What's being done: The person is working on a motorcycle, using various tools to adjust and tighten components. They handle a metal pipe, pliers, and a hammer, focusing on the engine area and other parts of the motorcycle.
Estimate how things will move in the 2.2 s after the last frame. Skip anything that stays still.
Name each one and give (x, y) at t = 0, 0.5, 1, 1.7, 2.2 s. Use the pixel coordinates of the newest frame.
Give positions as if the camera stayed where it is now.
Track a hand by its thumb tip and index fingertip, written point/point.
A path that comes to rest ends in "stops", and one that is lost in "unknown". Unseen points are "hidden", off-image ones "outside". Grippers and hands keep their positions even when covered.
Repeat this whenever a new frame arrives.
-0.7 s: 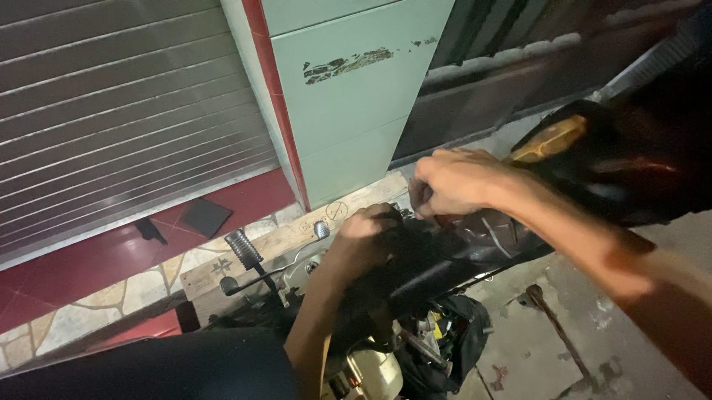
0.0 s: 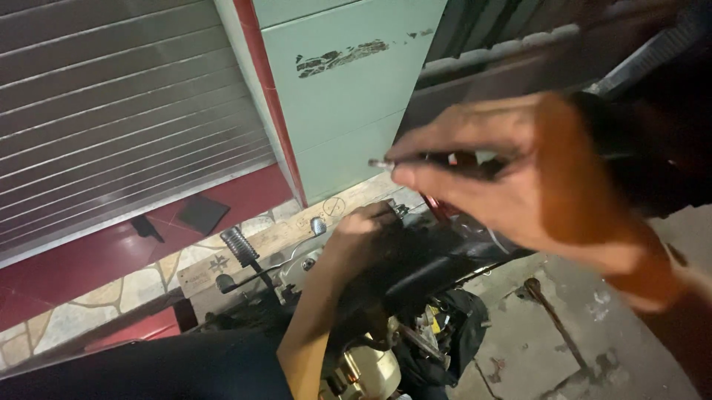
small silver bolt: (382, 164) (442, 185) (439, 188) (462, 191) (475, 194)
small black engine part: hidden hidden (382, 221) (383, 209) (405, 204)
left hand: (389, 246)/(398, 225) (388, 243)/(392, 223) (390, 246)/(403, 229) (390, 223)/(392, 219) (407, 218)/(407, 207)
right hand: (406, 175)/(401, 157) (461, 196)/(456, 185) (459, 200)/(448, 186) (482, 206)/(476, 194) (493, 213)/(488, 189)

